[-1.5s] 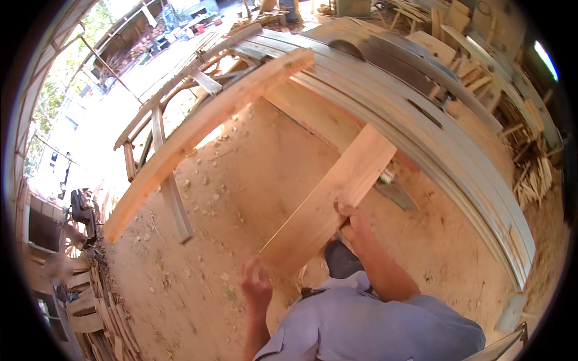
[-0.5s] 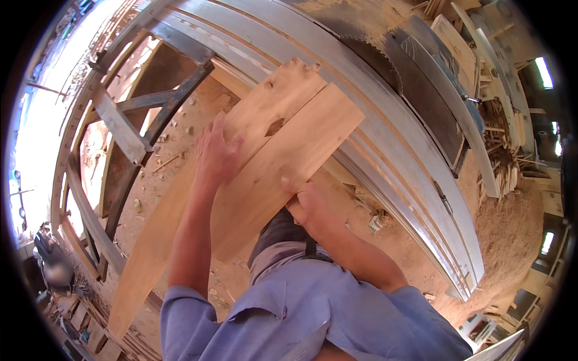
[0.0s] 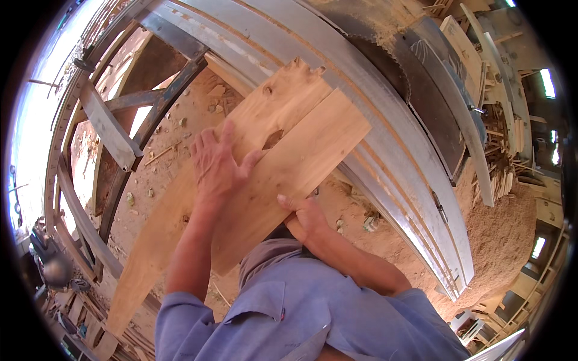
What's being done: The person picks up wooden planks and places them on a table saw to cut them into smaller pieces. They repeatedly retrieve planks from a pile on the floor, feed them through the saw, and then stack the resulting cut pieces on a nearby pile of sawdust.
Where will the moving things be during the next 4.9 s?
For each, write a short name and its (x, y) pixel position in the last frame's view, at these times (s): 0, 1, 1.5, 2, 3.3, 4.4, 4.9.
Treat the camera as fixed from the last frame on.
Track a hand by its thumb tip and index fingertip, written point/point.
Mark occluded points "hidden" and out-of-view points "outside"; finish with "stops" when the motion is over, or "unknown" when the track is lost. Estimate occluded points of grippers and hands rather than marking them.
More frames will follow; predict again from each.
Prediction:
short wide wooden board: (289, 176) (276, 194) (254, 210) (219, 192) (235, 199) (233, 197) (242, 194)
left hand: (255, 154)/(228, 123) (248, 222)/(240, 207) (226, 247)/(224, 238) (176, 264)/(169, 256) (193, 266)/(189, 253) (193, 262)/(189, 245) (192, 260)/(186, 243)
right hand: (279, 196)/(279, 182) (273, 227)/(265, 208) (296, 174)/(281, 168) (250, 164)/(237, 180) (301, 149)/(299, 135) (305, 146)/(302, 134) (309, 147)/(304, 133)

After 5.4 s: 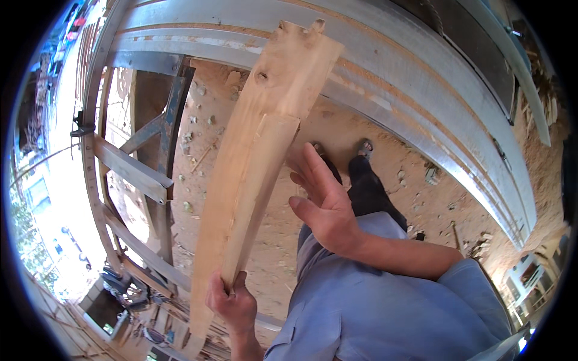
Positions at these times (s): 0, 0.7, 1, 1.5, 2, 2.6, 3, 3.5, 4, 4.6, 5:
short wide wooden board: (257, 194) (259, 193) (272, 201) (277, 210) (276, 210) (254, 194) (388, 165) (429, 174) (334, 166) (280, 193) (275, 206)
left hand: (240, 276)/(229, 272) (243, 277)/(233, 272) (245, 279)/(235, 268) (247, 283)/(239, 268) (250, 277)/(236, 262) (249, 214)/(255, 202) (365, 165)/(386, 156) (400, 163)/(390, 142) (297, 193)/(296, 171) (248, 261)/(238, 239) (244, 267)/(234, 245)
right hand: (294, 200)/(308, 145) (297, 198)/(310, 145) (303, 197)/(310, 144) (319, 185)/(315, 161) (317, 178)/(318, 142) (345, 265)/(330, 226) (437, 245)/(445, 212) (489, 212)/(484, 191) (443, 92)/(439, 67) (327, 117)/(323, 97) (315, 135)/(313, 111)

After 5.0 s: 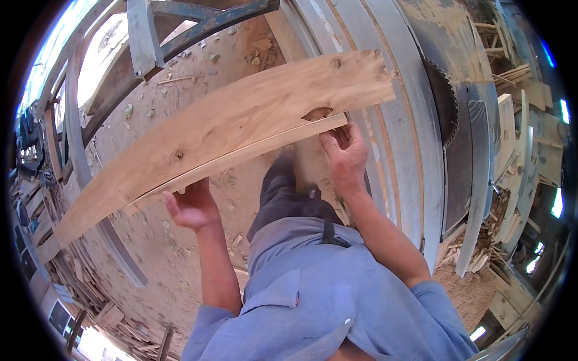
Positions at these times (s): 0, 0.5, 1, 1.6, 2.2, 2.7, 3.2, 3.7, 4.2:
short wide wooden board: (242, 158) (237, 168) (311, 129) (267, 155) (257, 155) (257, 159) (260, 176) (259, 171) (253, 177)
left hand: (163, 195)/(166, 168) (163, 203)/(165, 179) (263, 213)/(219, 174) (198, 199)/(191, 194) (185, 197)/(182, 185) (179, 203)/(177, 187) (173, 198)/(174, 187) (180, 201)/(182, 189) (189, 199)/(194, 190)
right hand: (323, 131)/(332, 115) (322, 154)/(339, 125) (285, 198)/(278, 165) (303, 154)/(310, 120) (292, 149)/(299, 123) (298, 150)/(297, 138) (297, 177)/(295, 159) (273, 194)/(277, 178) (272, 208)/(273, 191)

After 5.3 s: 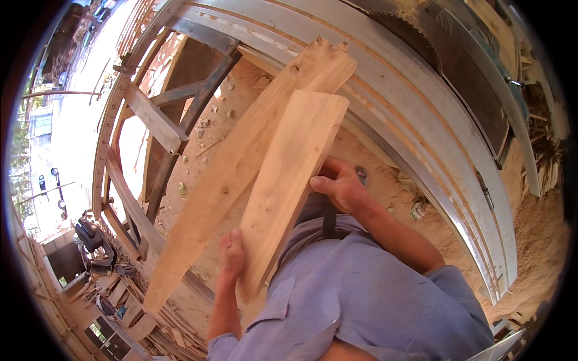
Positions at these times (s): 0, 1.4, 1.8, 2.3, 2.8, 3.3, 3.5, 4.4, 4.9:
short wide wooden board: (284, 185) (234, 181) (242, 173) (251, 181) (251, 188) (254, 171) (259, 187) (293, 178) (294, 178)
left hand: (235, 229)/(242, 241) (210, 229)/(218, 244) (225, 218)/(235, 222) (243, 226)/(244, 213) (274, 251)/(272, 235) (231, 262)/(231, 252) (212, 262)/(213, 253) (214, 230)/(219, 223) (215, 230)/(219, 224)
right hand: (310, 181)/(301, 163) (262, 223)/(256, 217) (278, 228)/(270, 223) (308, 239)/(301, 233) (319, 239)/(312, 229) (293, 207)/(287, 196) (289, 177)/(281, 169) (347, 141)/(342, 134) (347, 141)/(343, 134)

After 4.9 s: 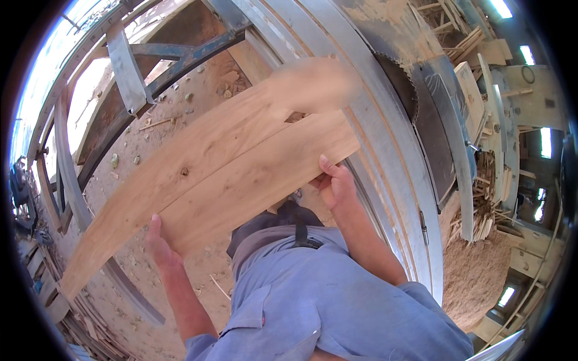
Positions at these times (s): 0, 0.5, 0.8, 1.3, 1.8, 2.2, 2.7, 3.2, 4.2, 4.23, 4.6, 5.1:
short wide wooden board: (257, 179) (260, 185) (266, 214) (271, 276) (280, 327) (307, 339) outside (308, 321) (361, 326) stops
left hand: (154, 217)/(158, 211) (165, 222)/(168, 217) (189, 267)/(184, 258) (265, 305)/(256, 301) (287, 328)/(291, 326) (316, 342)/(318, 338) outside/(330, 356) (316, 321)/(318, 319) outside outside outside outside
right hand: (322, 156)/(317, 149) (329, 166)/(325, 152) (331, 179)/(322, 168) (301, 213)/(296, 216) (296, 226)/(294, 220) (251, 267)/(247, 259) (204, 285)/(204, 283) (201, 325)/(201, 323) outside outside outside outside

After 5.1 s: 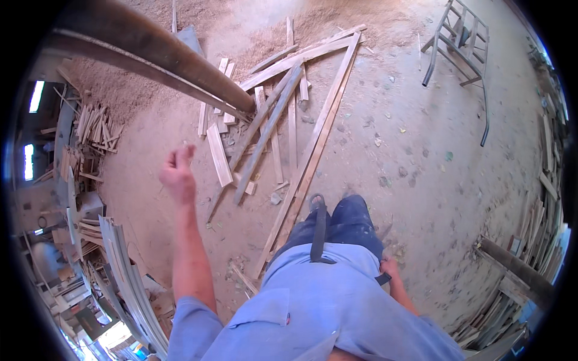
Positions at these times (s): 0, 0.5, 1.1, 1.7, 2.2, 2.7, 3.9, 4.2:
narrow pale wooden strip: (303, 85) (303, 85) (303, 85) (303, 87) (311, 74) (322, 68) outside outside
left hand: (185, 146)/(192, 152) (141, 20)/(140, 10) unknown
right hand: (379, 263)/(379, 258) (392, 155)/(389, 154) (339, 119)/(342, 124) (304, 105)/(310, 108) (324, 100)/(324, 104) (360, 112)/(357, 112) (277, 349)/(273, 346) outside

